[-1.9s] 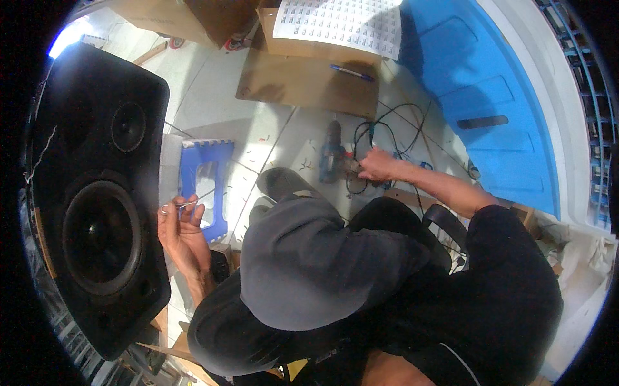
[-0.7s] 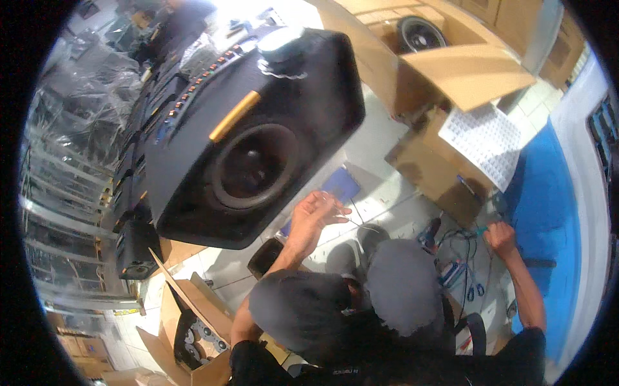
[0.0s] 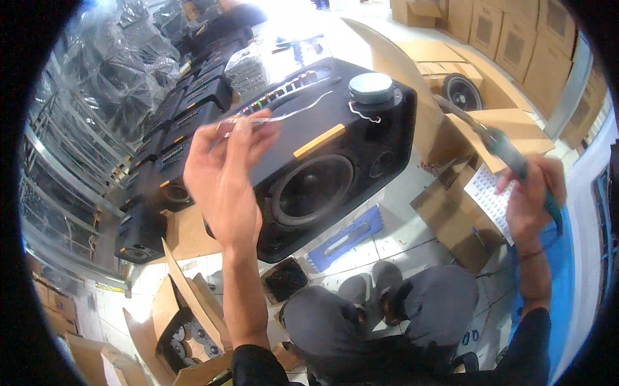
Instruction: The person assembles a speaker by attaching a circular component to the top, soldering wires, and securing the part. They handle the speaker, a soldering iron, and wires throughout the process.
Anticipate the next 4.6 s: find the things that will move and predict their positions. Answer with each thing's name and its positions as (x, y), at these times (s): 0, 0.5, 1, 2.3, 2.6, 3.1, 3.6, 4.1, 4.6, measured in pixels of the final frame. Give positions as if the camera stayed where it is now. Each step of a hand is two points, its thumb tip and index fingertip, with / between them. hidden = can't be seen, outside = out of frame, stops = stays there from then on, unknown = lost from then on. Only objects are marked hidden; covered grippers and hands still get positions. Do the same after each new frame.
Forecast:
teal and grey soldering iron: (501, 148) hidden hidden (418, 79) (417, 77) (418, 80) (413, 78) stops
coiled silver solder wire: (271, 119) (269, 112) (265, 108) (289, 111) (290, 111) (291, 110) (299, 108) stops
left hand: (243, 123)/(245, 123) (254, 110)/(256, 106) (236, 111)/(243, 102) (277, 105)/(279, 106) (277, 104)/(278, 107) (280, 102)/(277, 107) (287, 101)/(285, 103) stops
right hand: (522, 167)/(525, 164) (569, 72)/(560, 82) unknown

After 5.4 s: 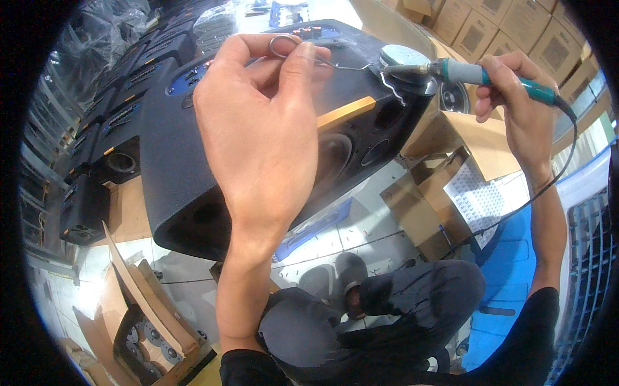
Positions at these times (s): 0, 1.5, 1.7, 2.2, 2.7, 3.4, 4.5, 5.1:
teal and grey soldering iron: (466, 73) (458, 107) (456, 109) (452, 116) (450, 115) (449, 116) (447, 117) (486, 137)
coiled silver solder wire: (319, 61) (332, 66) (334, 65) (332, 66) (336, 68) (327, 64) (324, 61) (314, 64)
left hand: (307, 45)/(296, 53) (321, 50)/(309, 55) (321, 50)/(309, 55) (320, 50)/(308, 57) (323, 53)/(312, 57) (318, 50)/(303, 56) (311, 48)/(301, 55) (292, 52)/(284, 55)
right hand: (489, 60)/(478, 66) (481, 110)/(473, 109) (476, 116)/(473, 110) (471, 130)/(472, 120) (476, 136)/(468, 119) (466, 134)/(466, 121) (463, 143)/(466, 126) (500, 164)/(502, 146)

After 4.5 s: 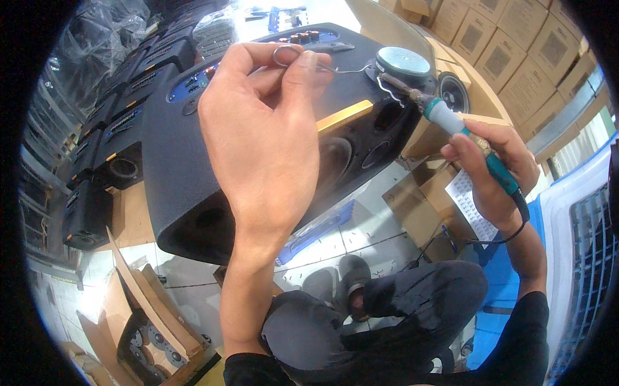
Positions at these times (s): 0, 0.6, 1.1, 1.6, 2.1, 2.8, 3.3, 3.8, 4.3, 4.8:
teal and grey soldering iron: (446, 118) (484, 136) (508, 135) (476, 99) (472, 91) (470, 90) stops
coiled silver solder wire: (321, 67) (312, 69) (305, 14) (377, 10) (379, 16) (384, 17) (384, 20) (390, 20) (393, 23) (385, 16)
left hand: (308, 54)/(298, 61) (289, 58)/(282, 61) outside outside outside outside outside outside outside outside
right hand: (462, 144)/(465, 126) (500, 164)/(501, 145) (524, 146)/(515, 139) (494, 102)/(481, 105) (492, 92)/(478, 97) (489, 87)/(475, 97) (487, 82)/(477, 98) stops

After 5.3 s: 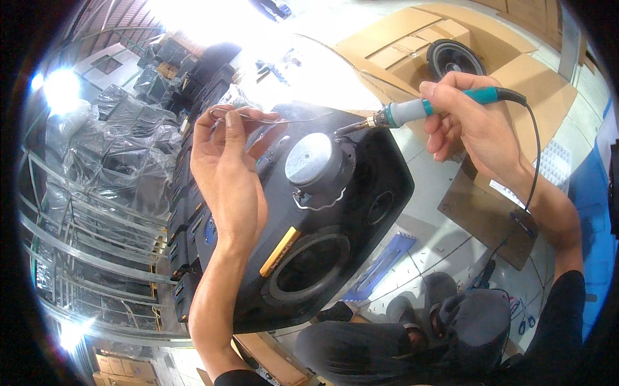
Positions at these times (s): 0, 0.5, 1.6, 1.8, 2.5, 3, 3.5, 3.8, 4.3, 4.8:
coiled silver solder wire: (264, 121) (239, 154) (263, 141) (221, 119) (264, 114) (275, 113) (278, 111) (269, 112) (277, 113) (283, 107)
left hand: (230, 111)/(239, 108) (219, 109)/(236, 102) (264, 128)/(266, 128) (213, 95)/(218, 100) (250, 95)/(245, 102) (265, 98)/(256, 100) (267, 94)/(257, 99) (256, 95)/(249, 99) (269, 92)/(259, 97) (278, 85)/(266, 88)
right hand: (426, 88)/(427, 109) (428, 80)/(431, 110) (426, 102)/(422, 114) (428, 103)/(423, 111) (430, 105)/(423, 110) (428, 87)/(424, 106) (422, 86)/(425, 106) stops

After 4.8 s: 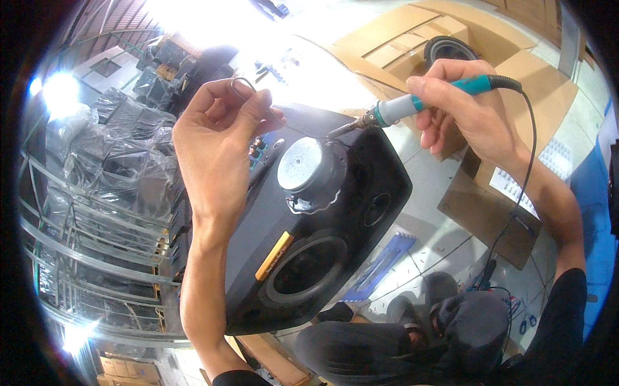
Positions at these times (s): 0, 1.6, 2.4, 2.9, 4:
teal and grey soldering iron: (399, 109) (398, 109) (398, 108) (439, 81) hidden
coiled silver solder wire: (274, 112) (280, 112) (254, 110) (239, 110) (202, 266)
left hand: (267, 90)/(256, 94) (272, 88)/(262, 90) (243, 86)/(235, 92) (224, 90)/(221, 95) (177, 275)/(178, 264)
right hand: (415, 84)/(420, 105) (416, 85)/(421, 107) (415, 85)/(420, 105) (472, 59)/(459, 79) unknown

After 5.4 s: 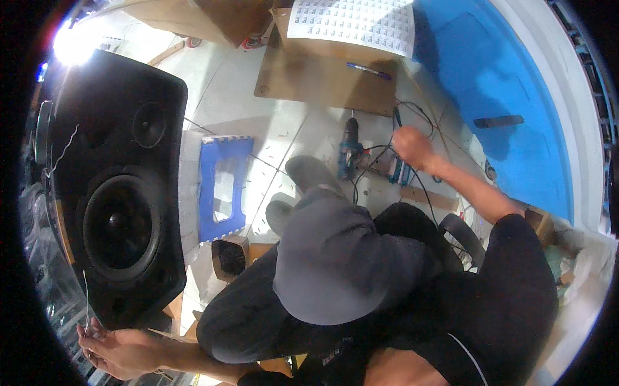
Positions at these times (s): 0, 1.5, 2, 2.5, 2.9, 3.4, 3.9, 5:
coiled silver solder wire: (87, 309) (95, 303) (99, 299) (102, 297) (105, 298) (103, 284) (166, 219) (365, 177)
teal cordless drill: (357, 158) (357, 158) (357, 158) (351, 159) (346, 128) stops
left hand: (82, 339)/(79, 328) (86, 329)/(81, 314) (91, 327)/(86, 317) (89, 326)/(86, 316) (94, 322)/(94, 319) (98, 305)/(94, 306) (182, 217)/(173, 217) (61, 235)/(51, 240)
right hand: (400, 143)/(393, 132) (433, 161)/(433, 159) (372, 174)/(366, 142) (360, 168)/(351, 149) (341, 138)/(335, 131) (365, 154)/(365, 144) (263, 187)/(240, 167) (370, 179)/(381, 178)

